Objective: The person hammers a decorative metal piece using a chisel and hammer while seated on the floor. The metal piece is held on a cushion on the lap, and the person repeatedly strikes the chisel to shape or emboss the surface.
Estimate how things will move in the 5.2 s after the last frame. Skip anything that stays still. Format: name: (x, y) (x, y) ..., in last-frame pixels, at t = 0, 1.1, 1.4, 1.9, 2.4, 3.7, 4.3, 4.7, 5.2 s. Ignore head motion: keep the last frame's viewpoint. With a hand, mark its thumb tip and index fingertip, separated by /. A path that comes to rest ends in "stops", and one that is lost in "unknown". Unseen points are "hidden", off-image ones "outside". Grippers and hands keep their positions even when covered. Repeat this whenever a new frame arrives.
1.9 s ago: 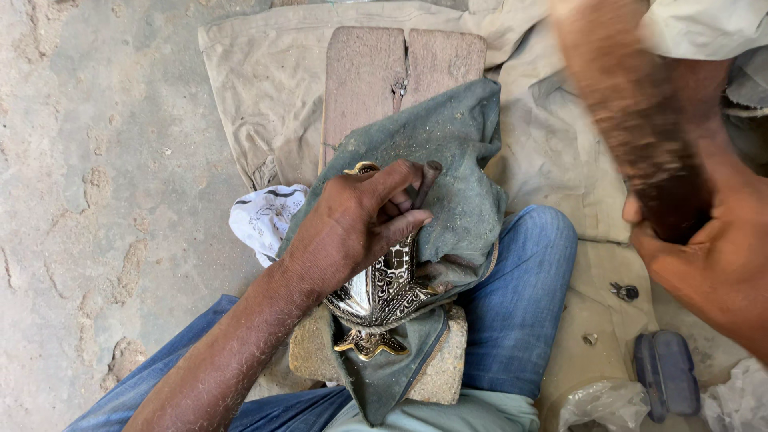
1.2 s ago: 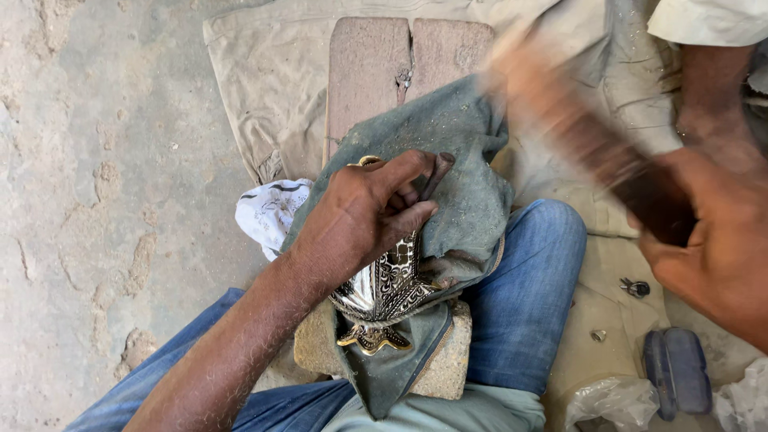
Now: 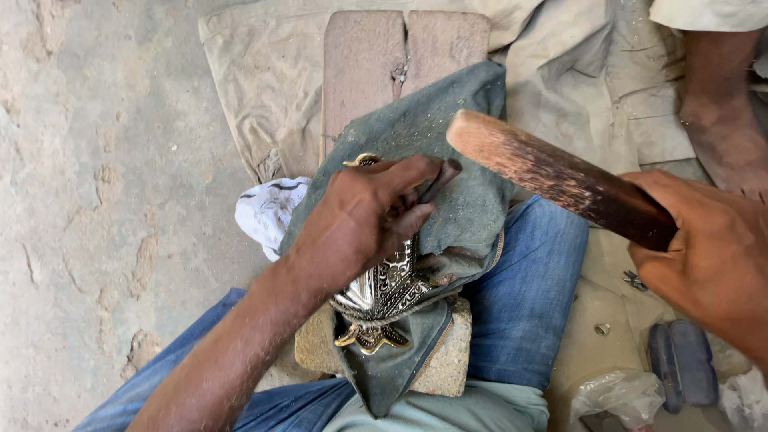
small dark metal chisel: (436, 184) (421, 189) (393, 186) (387, 178) (392, 181) (285, 304) (299, 314) (304, 311) (322, 238)
brown wooden mallet stick: (576, 186) (577, 174) (710, 103) (566, 119) (665, 69) (577, 290) (607, 297) (619, 298) (627, 304)
left hand: (433, 214)/(442, 171) (423, 214)/(410, 191) (409, 210)/(385, 187) (405, 211)/(378, 196) (410, 210)/(384, 194) (301, 314)/(288, 300) (314, 329)/(306, 315) (322, 325)/(313, 305) (333, 259)/(326, 234)
right hand: (626, 237)/(614, 197) (651, 216)/(617, 160) (644, 197)/(662, 160) (647, 193)/(628, 125) (618, 164)/(615, 131) (559, 333)/(567, 309) (577, 334)/(585, 300) (589, 337)/(596, 302) (596, 339)/(604, 303)

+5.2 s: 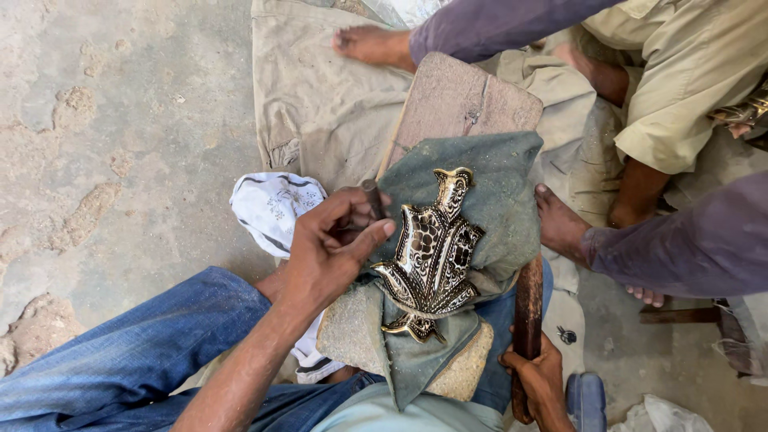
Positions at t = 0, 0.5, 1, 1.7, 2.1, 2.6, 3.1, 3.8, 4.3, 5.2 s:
small dark metal chisel: (377, 208) outside (462, 178) (454, 173) (457, 149) (477, 178) (480, 185) (480, 182) (482, 182) (488, 189)
brown wooden mallet stick: (527, 330) (528, 322) (647, 293) (566, 192) (593, 174) (678, 220) (632, 220) (621, 218) (668, 209) (644, 231)
left hand: (383, 229)/(380, 205) (438, 84)/outside (455, 209)/(467, 168) (454, 196)/(466, 155) (463, 183)/(470, 147) (466, 207)/(483, 170) (469, 216)/(488, 177) (469, 208)/(490, 171) (470, 209)/(493, 172) (472, 214)/(500, 173)
right hand: (502, 354)/(510, 328) (496, 356)/(504, 337) (559, 334)/(586, 298) (595, 219)/(616, 201) (608, 242)/(626, 225) (605, 291)/(623, 249) (592, 286)/(611, 260) (597, 284)/(608, 258) (609, 292)/(625, 256) (622, 310)/(628, 278)

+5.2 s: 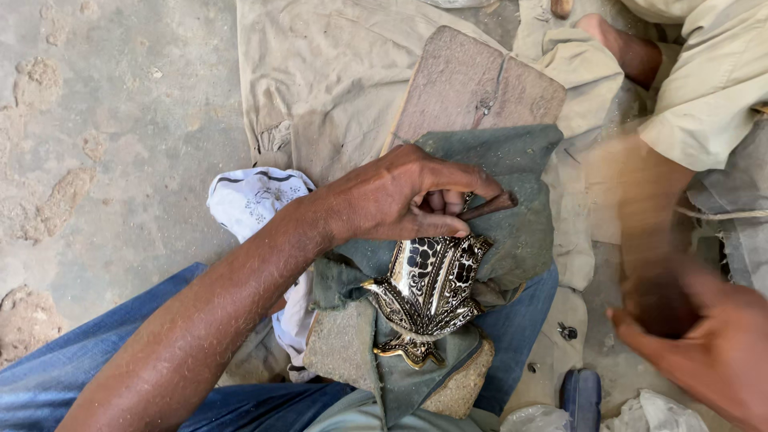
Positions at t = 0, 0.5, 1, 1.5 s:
brown wooden mallet stick: (648, 246) (616, 254) (615, 270) (691, 267)
right hand: (615, 328)/(625, 294) (606, 325)/(612, 279) (594, 326)/(609, 296) (608, 327)/(634, 302)

